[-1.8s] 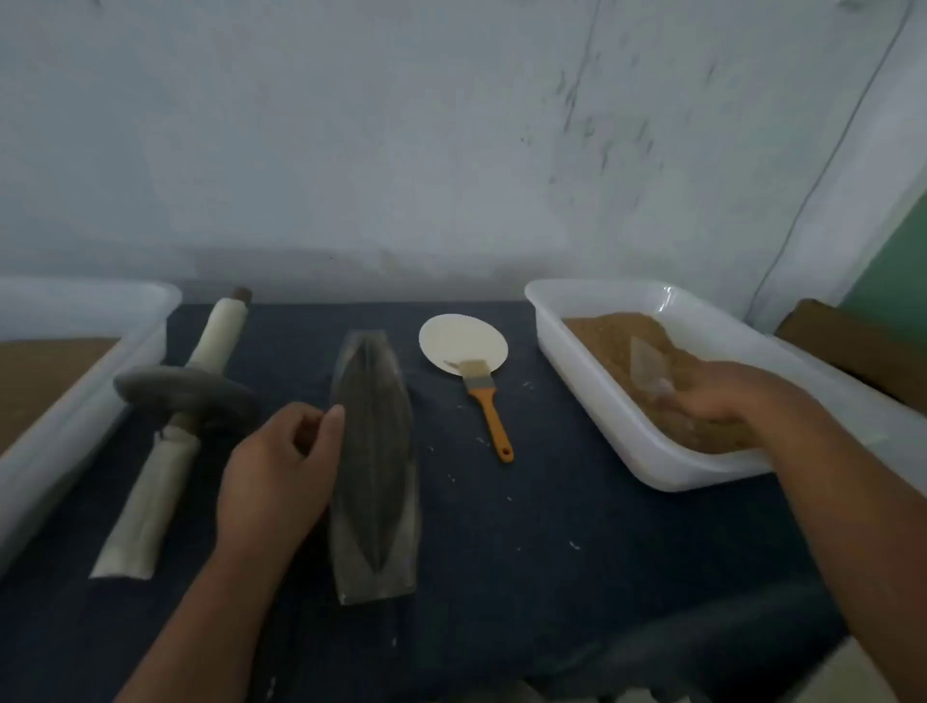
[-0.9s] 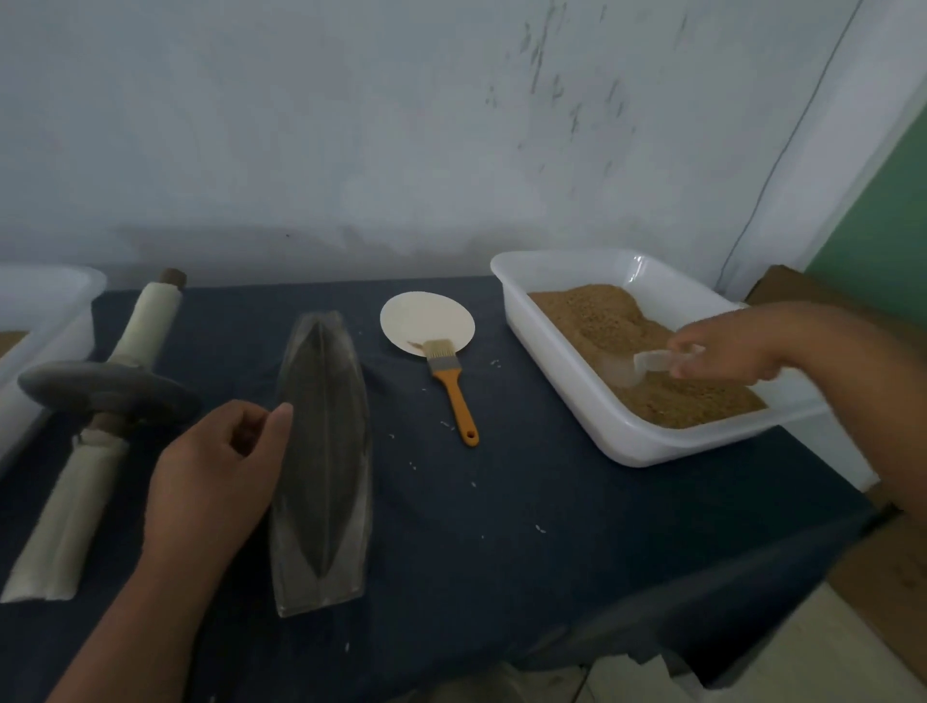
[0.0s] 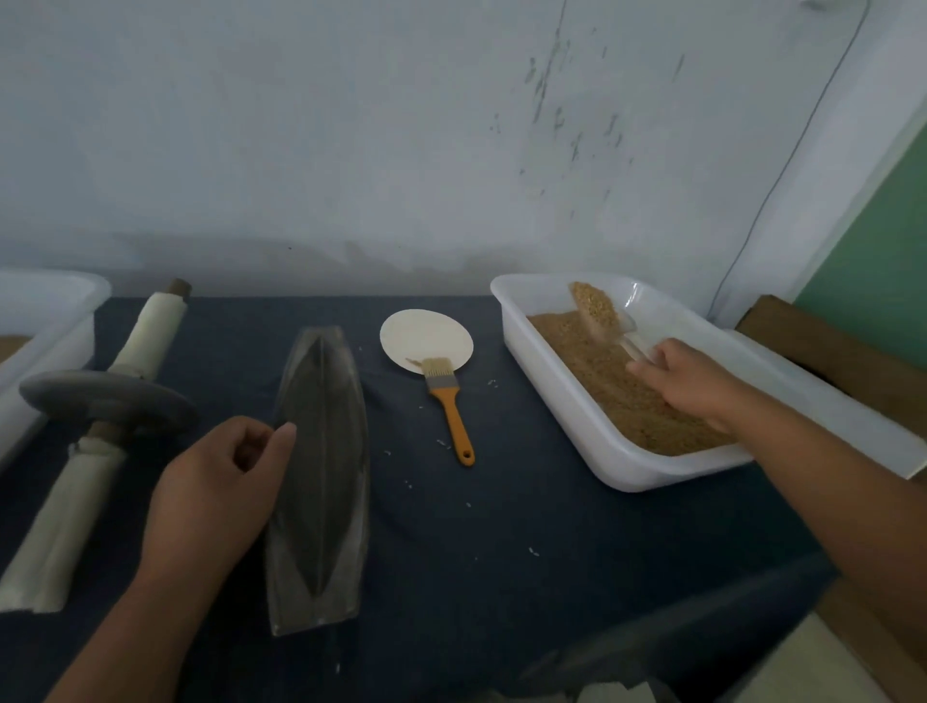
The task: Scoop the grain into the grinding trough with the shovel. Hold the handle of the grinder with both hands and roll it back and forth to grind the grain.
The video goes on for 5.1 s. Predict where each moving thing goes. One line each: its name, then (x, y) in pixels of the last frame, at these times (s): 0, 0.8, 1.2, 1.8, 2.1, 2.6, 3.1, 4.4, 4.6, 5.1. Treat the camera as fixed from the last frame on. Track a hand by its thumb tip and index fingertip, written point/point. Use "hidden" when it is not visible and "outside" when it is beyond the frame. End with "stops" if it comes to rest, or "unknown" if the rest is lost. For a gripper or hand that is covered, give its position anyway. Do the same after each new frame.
clear plastic scoop: (608, 322) (524, 335) (364, 386) (339, 437) (339, 507) (394, 419) (476, 382) (443, 374) (435, 373) (435, 373)
metal grinding wheel with cloth-wrapped handles: (110, 401) (110, 401) (110, 401) (110, 401) (110, 401) (110, 401) (110, 401) (306, 403) (319, 452) (328, 456)
left hand: (287, 429)/(279, 461) (274, 430)/(278, 433) (273, 445)/(285, 434) (274, 441)/(284, 435) (272, 438)/(283, 435) (290, 447)/(284, 433) (290, 444)/(284, 428) (219, 451)/(205, 429) (218, 481)/(218, 458) (234, 477)/(201, 473)
right hand: (629, 364)/(647, 376) (568, 335)/(558, 339) (409, 385)/(416, 399) (380, 418)/(413, 425) (385, 490)/(388, 482) (438, 459)/(465, 449) (491, 413)/(513, 421) (376, 403)/(379, 386) (378, 459)/(390, 438) (397, 464)/(413, 443)

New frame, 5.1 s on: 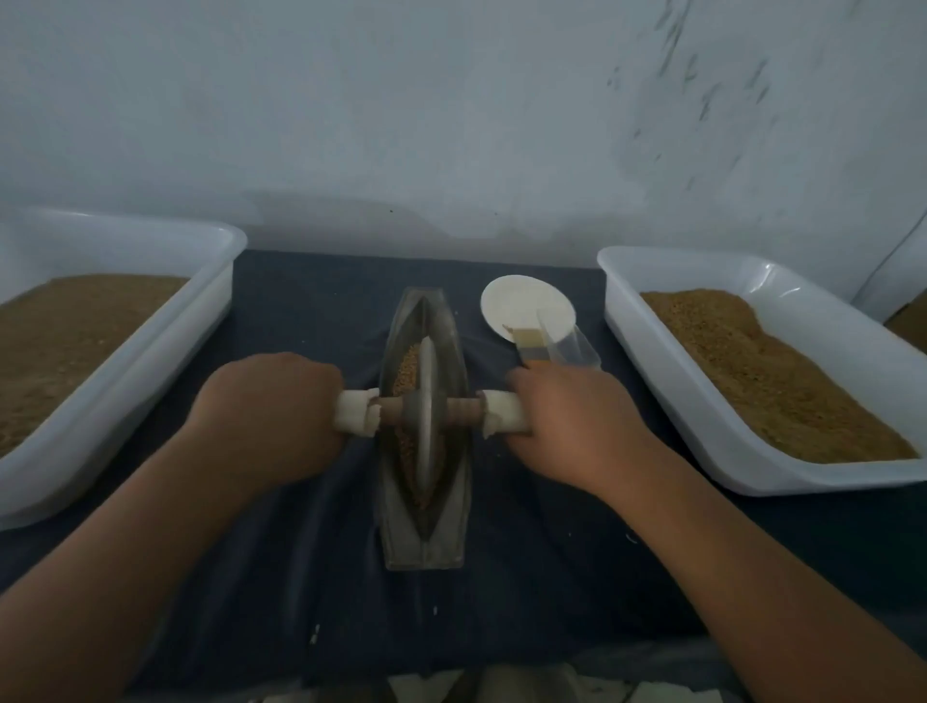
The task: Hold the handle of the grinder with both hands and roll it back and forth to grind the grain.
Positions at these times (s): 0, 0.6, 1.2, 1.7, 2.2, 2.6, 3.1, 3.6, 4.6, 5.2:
metal grinding wheel with cloth-wrapped handles: (427, 412) (441, 392) (445, 394) (425, 379) (436, 363) (423, 365) (433, 388) (433, 413) (432, 383) (431, 381)
left hand: (349, 419)/(323, 411) (341, 398)/(323, 398) (345, 399)/(323, 397) (347, 391)/(319, 398) (354, 367)/(330, 370) (352, 376)/(323, 385) (350, 387)/(321, 390) (335, 420)/(303, 421) (347, 391)/(317, 394) (338, 395)/(312, 398)
right hand: (498, 428)/(515, 409) (500, 402)/(531, 400) (494, 406)/(530, 411) (500, 383)/(526, 384) (484, 367)/(518, 377) (496, 370)/(520, 369) (495, 403)/(527, 405) (504, 427)/(536, 425) (489, 390)/(525, 395) (493, 388)/(527, 391)

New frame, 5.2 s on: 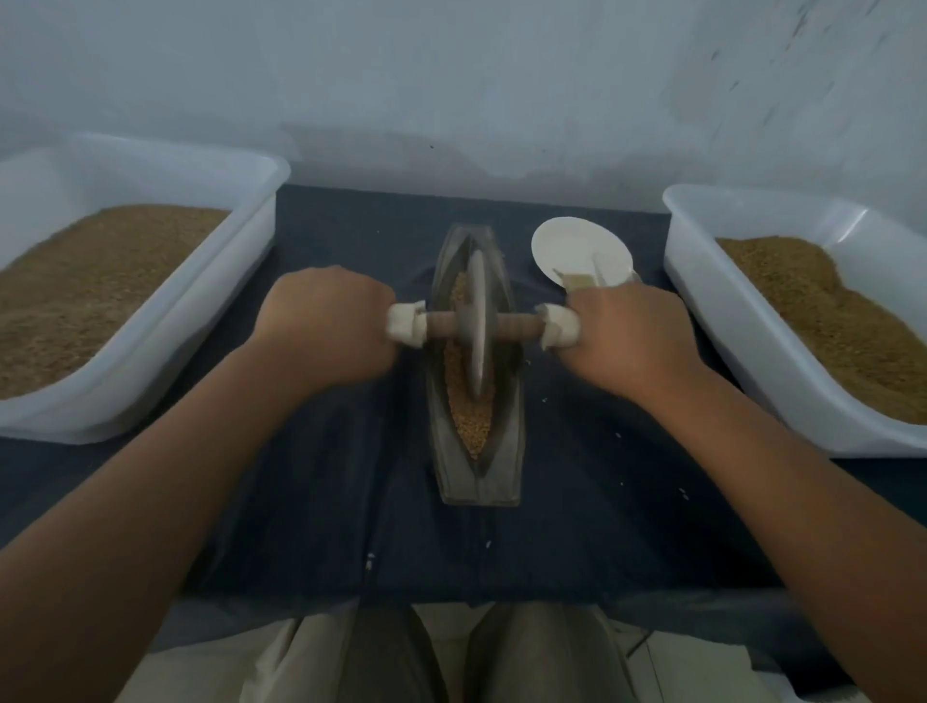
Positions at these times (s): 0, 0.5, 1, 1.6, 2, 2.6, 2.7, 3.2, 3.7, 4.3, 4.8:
metal grinding wheel with cloth-wrapped handles: (478, 325) (479, 295) (477, 285) (475, 282) (486, 325) (478, 327) (473, 289) (477, 329) (483, 352) (474, 351) (486, 334)
left hand: (385, 334)/(360, 336) (401, 303)/(375, 304) (396, 296)/(376, 295) (407, 289)/(377, 290) (392, 329)/(369, 322) (395, 329)/(357, 331) (410, 285)/(371, 297) (389, 336)/(355, 338) (374, 359)/(352, 351) (378, 366)/(345, 366) (386, 336)/(359, 333)
right hand: (546, 333)/(582, 338) (542, 304)/(574, 312) (536, 291)/(574, 299) (543, 290)/(579, 293) (550, 337)/(586, 345) (548, 327)/(589, 339) (546, 291)/(581, 302) (547, 333)/(584, 340) (561, 365)/(599, 376) (561, 358)/(598, 358) (559, 342)/(588, 349)

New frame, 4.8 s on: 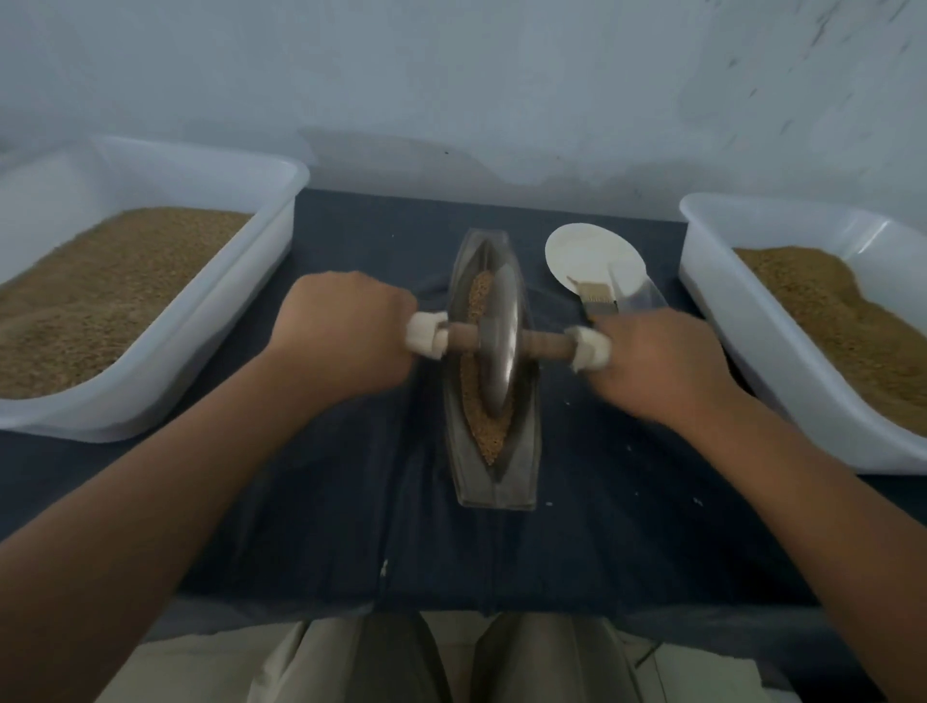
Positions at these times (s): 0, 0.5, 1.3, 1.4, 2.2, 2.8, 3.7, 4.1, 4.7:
metal grinding wheel with cloth-wrapped handles: (501, 341) (496, 308) (501, 344) (494, 315) (498, 293) (486, 296) (498, 345) (488, 320) (503, 314)
left hand: (402, 341)/(375, 338) (413, 309)/(390, 310) (400, 343)/(375, 343) (410, 315)/(385, 315) (424, 285)/(396, 292) (425, 293)/(390, 306) (408, 346)/(373, 347) (413, 326)/(381, 332) (414, 307)/(393, 307)
right hand: (575, 350)/(603, 357) (566, 311)/(599, 330) (582, 366)/(609, 376) (558, 321)/(596, 335) (557, 292)/(591, 316) (560, 291)/(594, 311) (573, 355)/(609, 370) (571, 318)/(603, 334) (570, 324)/(593, 337)

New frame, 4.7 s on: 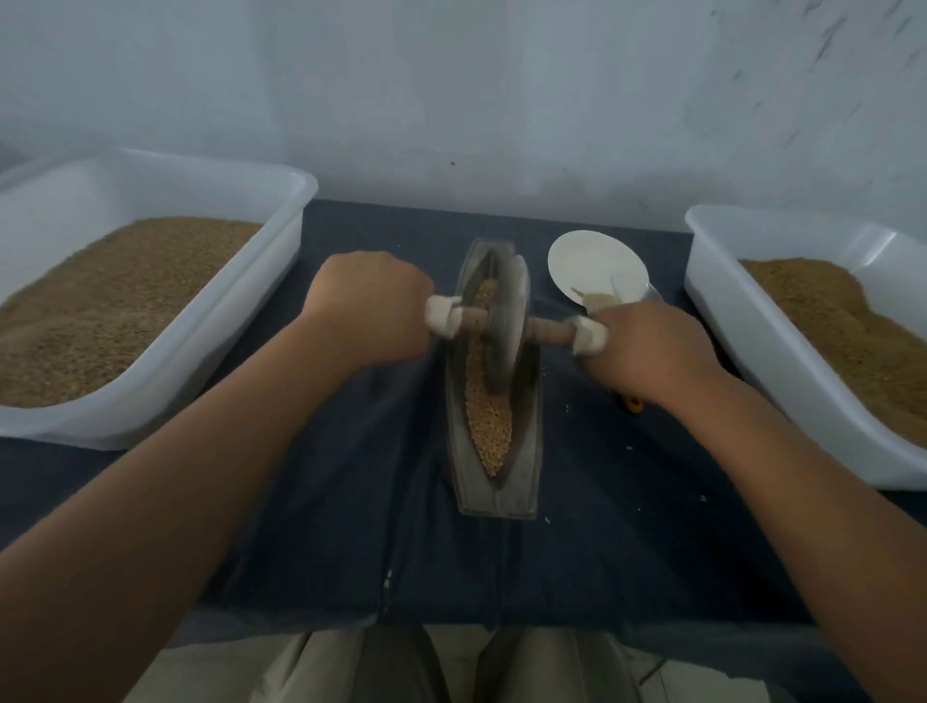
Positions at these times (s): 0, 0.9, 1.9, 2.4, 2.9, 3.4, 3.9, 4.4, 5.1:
metal grinding wheel with cloth-wrapped handles: (508, 325) (504, 340) (502, 355) (494, 320) (499, 297) (493, 300) (503, 329) (503, 350) (495, 310)
left hand: (419, 317)/(399, 317) (421, 334)/(396, 330) (411, 351)/(381, 350) (419, 325)/(393, 331) (427, 300)/(403, 300) (428, 306)/(398, 310) (422, 328)/(391, 329) (410, 349)/(380, 348) (422, 317)/(396, 319)
right hand: (575, 335)/(599, 348) (576, 368)/(602, 372) (582, 368)/(610, 377) (565, 314)/(602, 335) (562, 299)/(597, 322) (564, 303)/(597, 319) (564, 336)/(598, 349) (580, 375)/(601, 381) (575, 319)/(598, 328)

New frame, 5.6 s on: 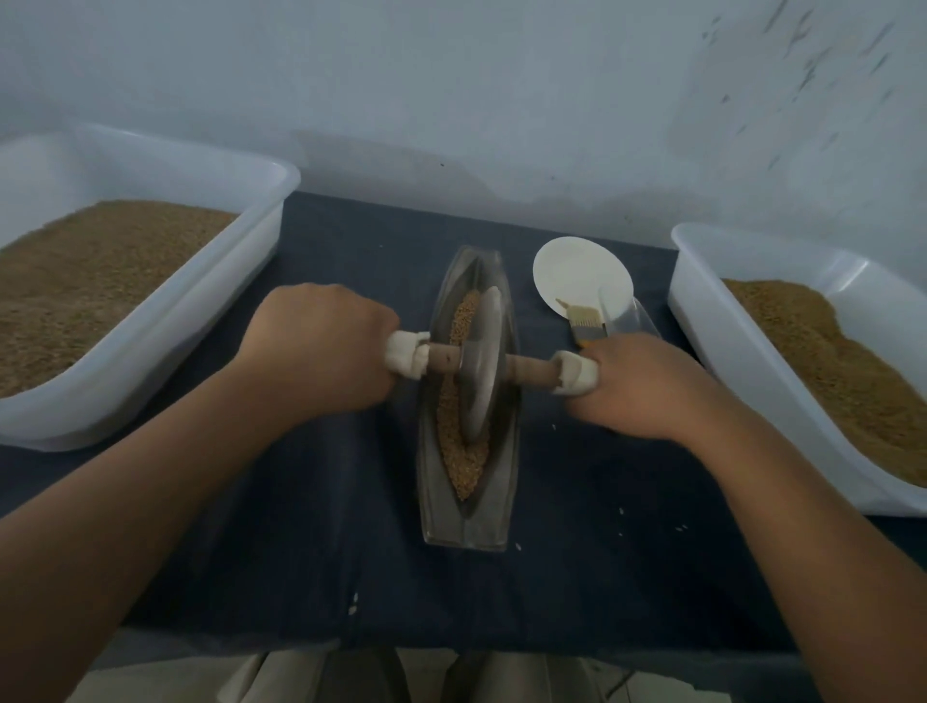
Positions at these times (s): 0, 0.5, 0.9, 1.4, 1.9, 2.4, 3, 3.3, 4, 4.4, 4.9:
metal grinding wheel with cloth-wrapped handles: (482, 364) (486, 374) (481, 322) (472, 334) (484, 335) (480, 361) (474, 348) (480, 349) (488, 380) (478, 337) (481, 320)
left hand: (396, 356)/(360, 355) (390, 361)/(362, 355) (408, 320)/(378, 320) (407, 330)/(371, 337) (409, 326)/(375, 325) (396, 357)/(362, 356) (405, 340)/(366, 346) (399, 347)/(368, 347) (388, 367)/(361, 357) (405, 342)/(370, 341) (410, 320)/(380, 320)
right hand: (564, 393)/(589, 400) (578, 420)/(590, 420) (544, 325)/(575, 342) (560, 348)/(585, 355) (554, 351)/(577, 368) (566, 386)/(588, 394) (562, 361)/(587, 369) (566, 374)/(584, 376) (582, 432)/(586, 430) (564, 353)/(583, 360) (555, 333)/(578, 346)

